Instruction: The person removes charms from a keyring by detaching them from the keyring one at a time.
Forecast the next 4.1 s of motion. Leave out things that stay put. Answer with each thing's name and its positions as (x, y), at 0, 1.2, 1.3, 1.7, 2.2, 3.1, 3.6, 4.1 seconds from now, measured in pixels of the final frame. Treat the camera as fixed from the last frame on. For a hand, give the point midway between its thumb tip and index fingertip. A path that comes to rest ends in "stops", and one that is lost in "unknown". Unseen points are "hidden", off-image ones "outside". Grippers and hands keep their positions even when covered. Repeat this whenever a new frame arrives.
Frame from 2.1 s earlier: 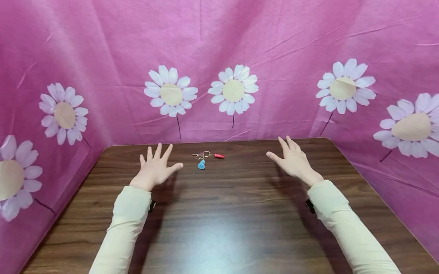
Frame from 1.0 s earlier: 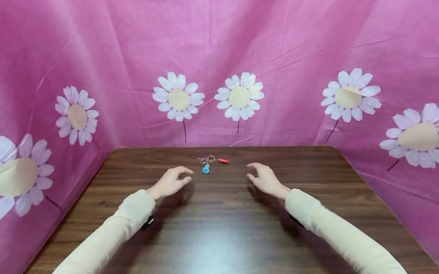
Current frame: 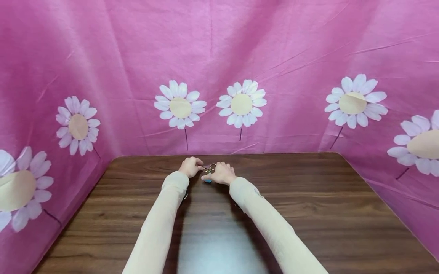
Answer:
gold keyring with blue charm: (209, 172) (212, 172) (213, 172) (213, 173) (216, 174) (225, 168) (231, 174) (229, 180)
red charm: hidden (223, 171) hidden hidden hidden hidden hidden (235, 186)
left hand: (206, 167) (205, 172) (207, 171) (213, 173) (215, 173) (226, 166) (234, 170) (234, 173)
right hand: (214, 173) (223, 171) (223, 170) (223, 179) (225, 176) (229, 169) (237, 175) (239, 177)

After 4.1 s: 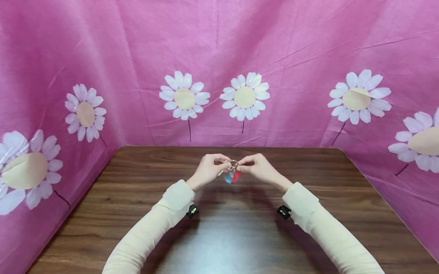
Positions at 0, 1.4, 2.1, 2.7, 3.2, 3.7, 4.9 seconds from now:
gold keyring with blue charm: (230, 170) (232, 174) (228, 173) (231, 176) (231, 183) (232, 184) (235, 180)
red charm: (236, 177) (239, 178) (246, 181) (248, 179) (248, 183) (247, 184) (242, 182)
left hand: (235, 164) (235, 163) (233, 163) (234, 167) (235, 172) (238, 173) (239, 173)
right hand: (240, 169) (237, 167) (238, 174) (241, 173) (239, 177) (240, 178) (241, 172)

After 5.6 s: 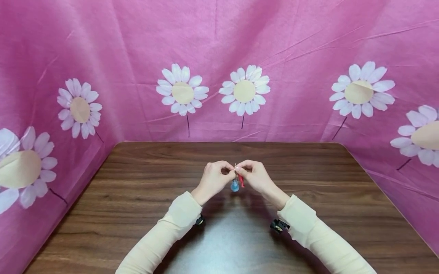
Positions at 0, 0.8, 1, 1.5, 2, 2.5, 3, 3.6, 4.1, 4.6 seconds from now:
left hand: (239, 173) (237, 172) (237, 172) (236, 174) (234, 169) (237, 174) (237, 172) (230, 166) (232, 164) (234, 167)

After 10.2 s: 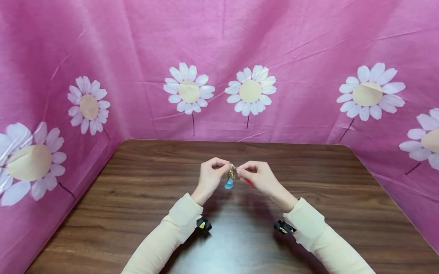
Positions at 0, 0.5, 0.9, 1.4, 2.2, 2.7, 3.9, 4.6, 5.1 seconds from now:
red charm: (249, 183) (248, 180) (250, 180) (252, 180) hidden hidden (250, 180) (251, 183) (242, 173)

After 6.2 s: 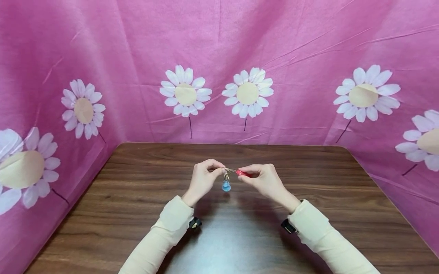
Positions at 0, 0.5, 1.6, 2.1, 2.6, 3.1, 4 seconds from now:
gold keyring with blue charm: (226, 180) (208, 169) (220, 183) (221, 184) (220, 184) (223, 185) (225, 187)
red charm: (241, 173) (257, 173) (252, 163) (251, 166) stops
left hand: (229, 169) (213, 162) (227, 174) (226, 175) (226, 175) (229, 175) (230, 178)
right hand: (243, 175) (256, 175) (256, 163) (254, 167) (254, 166) (259, 161) (260, 166)

